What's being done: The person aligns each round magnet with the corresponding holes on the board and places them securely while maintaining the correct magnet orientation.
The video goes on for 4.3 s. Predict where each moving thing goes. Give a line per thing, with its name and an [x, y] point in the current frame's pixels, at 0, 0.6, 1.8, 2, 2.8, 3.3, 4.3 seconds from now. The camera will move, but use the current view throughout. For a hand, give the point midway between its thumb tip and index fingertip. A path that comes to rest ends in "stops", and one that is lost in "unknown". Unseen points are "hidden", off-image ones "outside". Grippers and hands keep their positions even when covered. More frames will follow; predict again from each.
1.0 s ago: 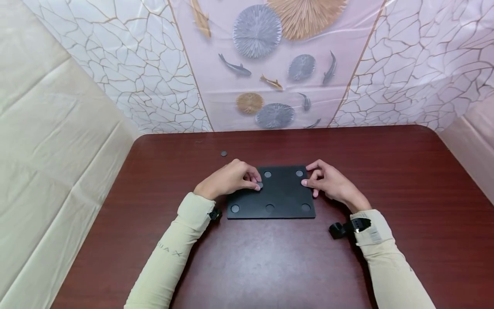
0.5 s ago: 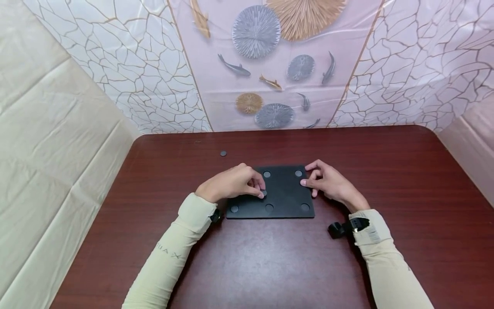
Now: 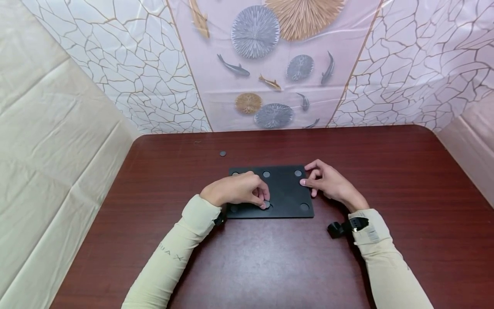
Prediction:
left hand: [271, 205] [274, 209] [275, 209] [274, 208] [274, 209] [271, 195] [233, 157]

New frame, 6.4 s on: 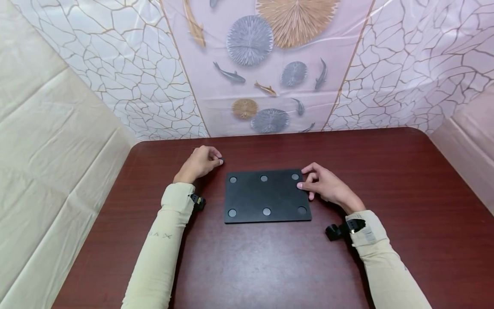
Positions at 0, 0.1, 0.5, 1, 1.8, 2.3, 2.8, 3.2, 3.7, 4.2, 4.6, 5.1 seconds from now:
small round gray magnet: [222, 161] [222, 161] [222, 163] [231, 162] [248, 173] [258, 177] [264, 182] [271, 185] [277, 187] [284, 192] [290, 199] [298, 205]
left hand: [226, 161] [227, 160] [229, 162] [238, 164] [253, 174] [262, 179] [270, 183] [276, 185] [282, 188] [289, 191] [294, 198] [302, 203]

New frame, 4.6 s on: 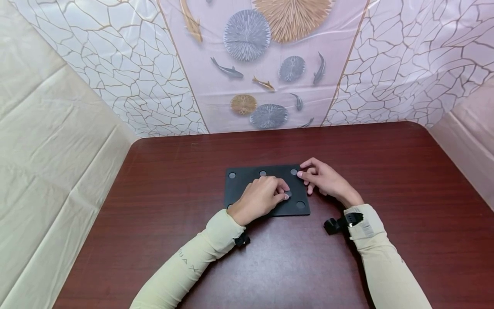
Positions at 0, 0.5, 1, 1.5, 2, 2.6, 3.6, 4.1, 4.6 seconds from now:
small round gray magnet: [288, 194] [297, 200] [298, 203] [300, 204] stops
left hand: [293, 194] [300, 199] [303, 202] [305, 203] [306, 205] [306, 205] [291, 200] [276, 197] [254, 183]

